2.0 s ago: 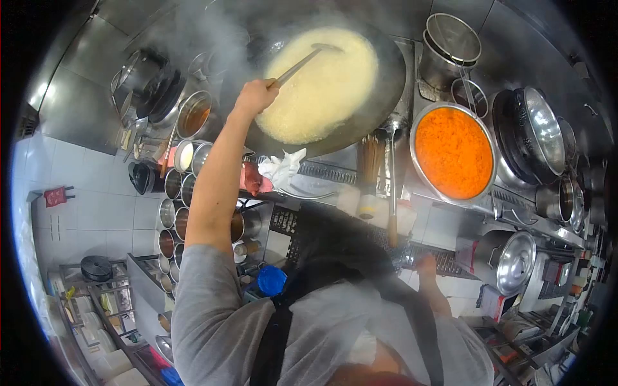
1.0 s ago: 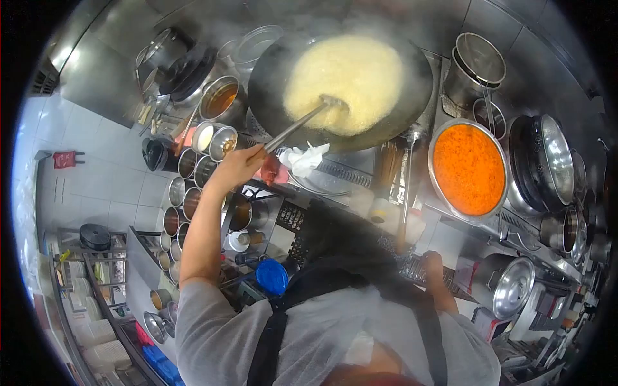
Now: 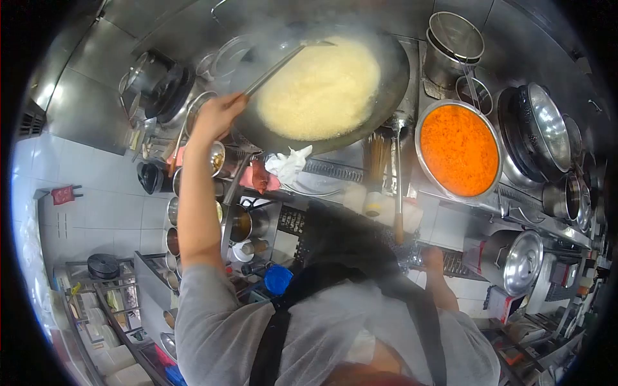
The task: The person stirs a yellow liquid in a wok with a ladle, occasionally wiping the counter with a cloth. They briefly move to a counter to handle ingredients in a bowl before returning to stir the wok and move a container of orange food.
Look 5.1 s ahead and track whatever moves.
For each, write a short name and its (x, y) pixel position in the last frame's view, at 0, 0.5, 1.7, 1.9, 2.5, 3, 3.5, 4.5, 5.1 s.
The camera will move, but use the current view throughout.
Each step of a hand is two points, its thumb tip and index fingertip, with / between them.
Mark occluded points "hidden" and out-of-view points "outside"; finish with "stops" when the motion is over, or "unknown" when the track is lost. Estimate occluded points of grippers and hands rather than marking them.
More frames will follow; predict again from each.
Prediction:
long metal spatula with wooden handle: (273, 70) (248, 160) (332, 72) (356, 61) (358, 131) (301, 108) (360, 74) (322, 102) (373, 72)
left hand: (244, 100)/(242, 93) (214, 193)/(216, 182) (284, 169)/(284, 157) (290, 169)/(289, 160) (300, 160)/(289, 165) stops
right hand: (422, 250)/(425, 249) (422, 245)/(424, 247) (358, 94)/(355, 86) (388, 81)/(385, 72) (411, 170)/(414, 151) (332, 134)/(327, 121) (384, 91)/(387, 82) (348, 130)/(345, 118) (404, 100)/(408, 87)

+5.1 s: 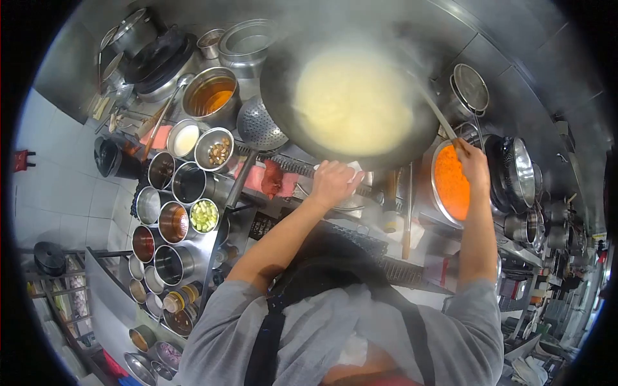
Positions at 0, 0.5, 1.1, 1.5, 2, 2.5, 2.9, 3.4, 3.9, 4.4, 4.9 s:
long metal spatula with wooden handle: (436, 112) (433, 168) (375, 113) (413, 99) (444, 161) (386, 118) (389, 82) (451, 117) (412, 159) (374, 105) (428, 102)
left hand: (361, 171)/(349, 177) (350, 180)/(352, 171) stops
right hand: (458, 144)/(460, 134) (471, 211)/(472, 199) (395, 140)/(391, 130) (430, 122)/(430, 115) (483, 200)/(487, 185) (413, 153)/(410, 140) (411, 103)/(410, 96) (496, 167)/(501, 155) (455, 204)/(454, 191) (397, 135)/(395, 126) (458, 129)/(458, 122)

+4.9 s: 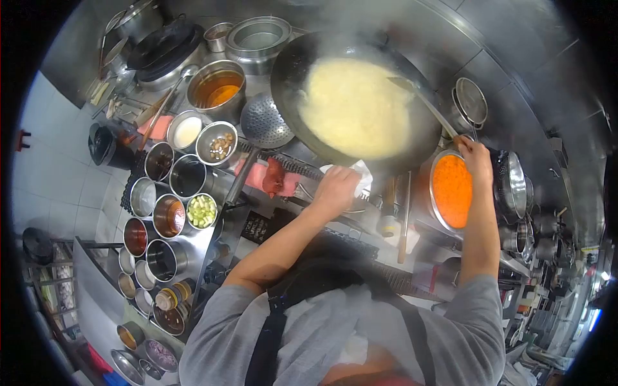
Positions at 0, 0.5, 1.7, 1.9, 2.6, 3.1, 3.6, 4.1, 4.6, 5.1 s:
long metal spatula with wooden handle: (435, 113) (433, 169) (450, 124) (464, 153) (402, 131) (419, 99) (454, 172) (428, 168) (397, 163) (387, 126)
left hand: (355, 181)/(357, 176) (357, 179)/(360, 176) (356, 179)/(358, 175) (356, 180)/(360, 177) (357, 179)/(358, 174) (356, 179)/(357, 175) (357, 179)/(359, 175) (380, 191)/(378, 162) (378, 192)/(370, 170) (372, 140)/(360, 126)
right hand: (461, 140)/(462, 134) (471, 210)/(475, 199) (478, 151)/(479, 145) (497, 191)/(501, 180) (425, 165)/(421, 155) (440, 116)/(441, 110) (495, 217)/(500, 204) (451, 217)/(461, 196) (435, 240)/(437, 226) (421, 273)/(420, 273)

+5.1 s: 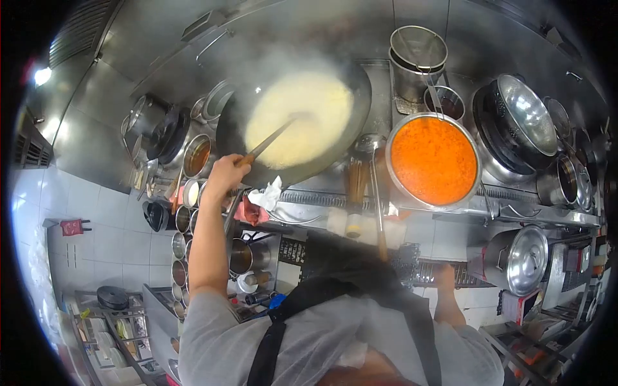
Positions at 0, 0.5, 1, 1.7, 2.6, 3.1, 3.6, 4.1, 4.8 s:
long metal spatula with wooden handle: (267, 143) (279, 100) (218, 158) (254, 170) (255, 105) (225, 197) (265, 147) (273, 104) (227, 198)
left hand: (247, 164)/(243, 156) (270, 119)/(265, 121) (184, 200)/(184, 186) (236, 205)/(231, 192) (230, 138)/(226, 130) (194, 235)/(192, 222) (248, 179)/(245, 167) (259, 123)/(256, 115) (193, 234)/(194, 221)
right hand: (436, 267)/(436, 267) (446, 285)/(442, 285) (434, 257)/(435, 258) (429, 255)/(432, 255) (431, 263)/(430, 263) (428, 257)/(430, 258) (430, 261)/(431, 261) (429, 274)/(428, 278) (428, 262)/(429, 261)

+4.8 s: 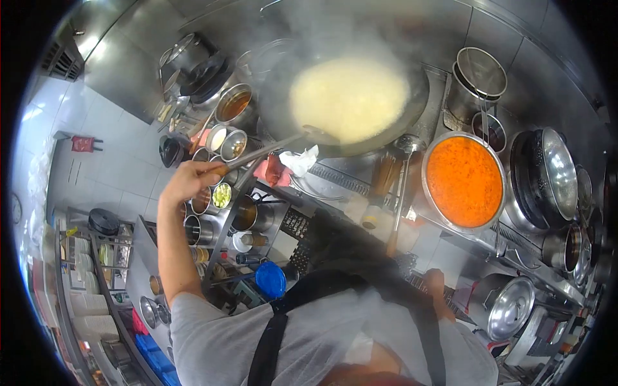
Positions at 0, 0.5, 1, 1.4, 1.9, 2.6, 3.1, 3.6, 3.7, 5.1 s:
long metal spatula with wooden handle: (264, 151) (321, 118) (337, 86) (291, 83) (267, 149) (323, 96) (312, 72) (263, 148) (274, 144) (311, 151)
left hand: (217, 177)/(220, 164) (293, 144)/(295, 131) (317, 102)/(317, 97) (246, 113)/(246, 104) (222, 180)/(224, 168) (302, 113)/(300, 105) (277, 94)/(276, 88) (218, 176)/(219, 166) (235, 169)/(235, 157) (287, 189)/(287, 179)
right hand: (425, 276)/(427, 275) (426, 281)/(426, 283) (419, 289)/(421, 293) (430, 273)/(431, 266) (427, 263)/(426, 255) (423, 283)/(425, 279) (426, 281)/(425, 276) (427, 267)/(427, 263) (430, 268)/(429, 263) (383, 235)/(383, 228)

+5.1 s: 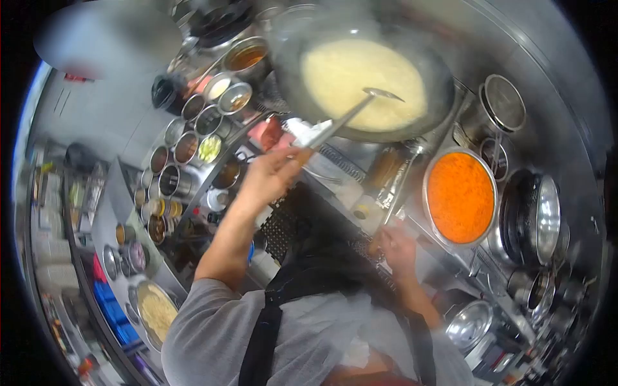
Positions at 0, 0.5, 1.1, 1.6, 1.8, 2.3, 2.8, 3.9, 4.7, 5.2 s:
long metal spatula with wooden handle: (335, 126) (365, 171) (352, 119) (417, 87) (435, 79) (433, 142) (380, 100) (425, 136) (415, 76) (459, 133)
left hand: (299, 161)/(299, 149) (338, 251)/(347, 231) (224, 295)/(220, 289) unknown
right hand: (383, 232)/(384, 225) (381, 199)/(385, 177) (367, 130)/(377, 124) unknown

